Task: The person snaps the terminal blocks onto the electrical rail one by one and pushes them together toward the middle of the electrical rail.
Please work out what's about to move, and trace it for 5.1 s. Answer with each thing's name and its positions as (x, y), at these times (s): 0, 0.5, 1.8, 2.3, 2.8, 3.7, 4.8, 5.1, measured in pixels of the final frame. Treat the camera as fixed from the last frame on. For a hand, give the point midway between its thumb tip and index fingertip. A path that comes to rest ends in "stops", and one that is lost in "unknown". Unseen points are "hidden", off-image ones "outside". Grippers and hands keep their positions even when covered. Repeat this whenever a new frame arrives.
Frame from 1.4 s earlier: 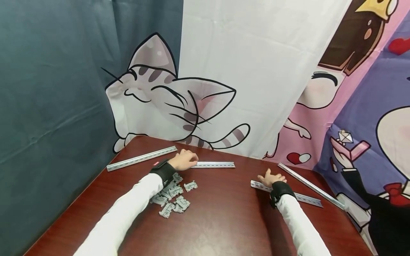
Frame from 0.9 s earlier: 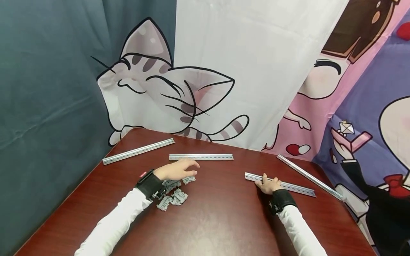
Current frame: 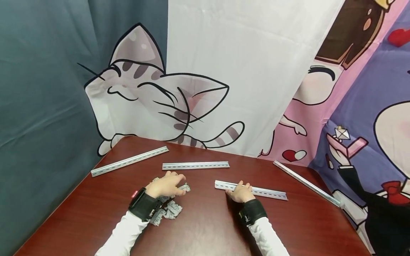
slotted metal rail: (251, 190) (240, 191) (231, 195) stops
gray terminal block: (185, 188) (184, 188) (203, 187) (199, 191) stops
gray terminal block: hidden hidden hidden hidden hidden hidden (187, 186) (198, 183)
left hand: (180, 187) (178, 192) (191, 196) (189, 204) (187, 208) (171, 185) (187, 180) (196, 174)
right hand: (230, 187) (218, 189) (201, 186) (199, 189) (194, 189) (195, 186) (198, 181) (196, 182)

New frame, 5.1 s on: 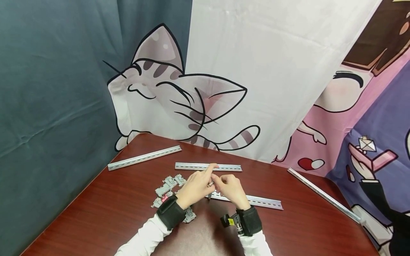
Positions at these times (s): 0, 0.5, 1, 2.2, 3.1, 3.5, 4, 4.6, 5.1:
gray terminal block: (211, 185) (216, 184) (220, 193) stops
gray terminal block: hidden hidden hidden hidden (190, 201) (190, 202) (199, 192) (214, 185) (232, 187)
left hand: (210, 175) (215, 182) (200, 203) (199, 203) (183, 203) (185, 203) (198, 190) (209, 179) (203, 186)
right hand: (210, 184) (215, 184) (219, 192) (213, 190) (220, 186) (221, 186) (217, 187) (211, 185) (228, 188)

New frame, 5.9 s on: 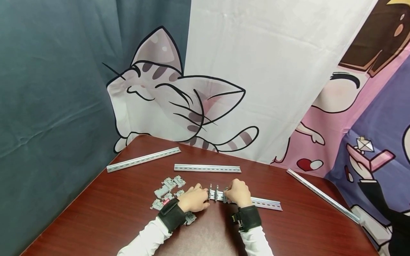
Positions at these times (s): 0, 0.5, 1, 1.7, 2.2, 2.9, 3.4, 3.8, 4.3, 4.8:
gray terminal block: (190, 218) (190, 218) (190, 218) (191, 218) (203, 202) (219, 190) (237, 193) (236, 195) (240, 193) (235, 208)
left hand: (200, 207) (200, 208) (198, 202) (186, 215) (197, 203) (205, 195) (199, 212) (202, 210) (203, 206) (202, 202)
right hand: (221, 195) (221, 194) (221, 193) (219, 192) (214, 194) (217, 191) (233, 194) (231, 195) (236, 194) (231, 206)

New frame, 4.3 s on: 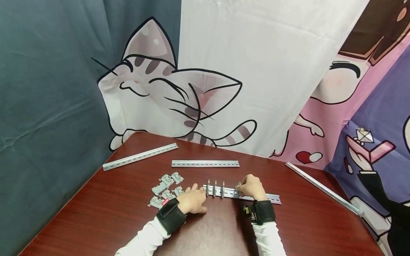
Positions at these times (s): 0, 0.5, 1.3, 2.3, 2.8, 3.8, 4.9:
gray terminal block: (215, 188) (215, 188) (215, 188) (215, 188) (215, 188) (233, 190) hidden
gray terminal block: (222, 189) (222, 189) (222, 189) (235, 191) hidden hidden (239, 191)
gray terminal block: (238, 189) (234, 204) (194, 222) stops
right hand: (234, 190) (230, 202) (200, 210) (233, 190) (219, 185) (230, 190) (210, 187)

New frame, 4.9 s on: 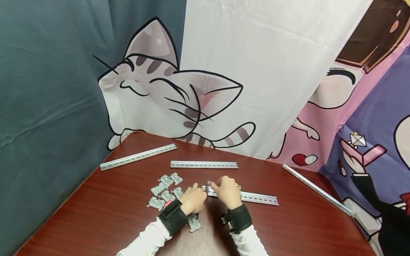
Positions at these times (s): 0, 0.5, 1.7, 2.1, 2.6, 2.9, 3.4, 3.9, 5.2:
slotted metal rail: (241, 196) (240, 195) (240, 195) (240, 195) (240, 195) (240, 195) (240, 196) (240, 195) (257, 193)
gray terminal block: (208, 188) (209, 187) (221, 189) (225, 190) (232, 191) (235, 191) (237, 191) (238, 191) (255, 190)
gray terminal block: hidden (237, 193) hidden hidden hidden hidden hidden (240, 191) (257, 189)
gray terminal block: (240, 190) (240, 190) hidden hidden hidden hidden hidden (242, 191) (258, 189)
left hand: (197, 204) (196, 204) (197, 204) (196, 204) (196, 204) (196, 204) (196, 204) (194, 191) (163, 172)
right hand: (210, 187) (203, 190) (218, 192) (223, 192) (229, 191) (231, 192) (235, 192) (234, 192) (252, 190)

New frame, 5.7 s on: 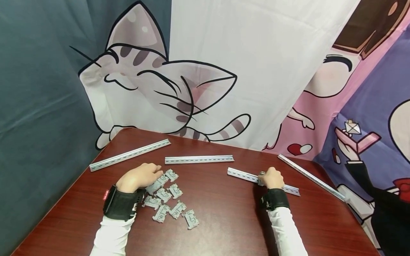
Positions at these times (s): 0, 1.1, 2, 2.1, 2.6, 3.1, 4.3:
slotted metal rail: (263, 181) (272, 176) (262, 164) (260, 164) (252, 159) (244, 154) (239, 152)
gray terminal block: (261, 178) (270, 172) (260, 161) (258, 160) (249, 155) (242, 151) (237, 149)
right hand: (259, 178) (268, 171) (258, 160) (256, 158) (247, 153) (240, 150) (235, 150)

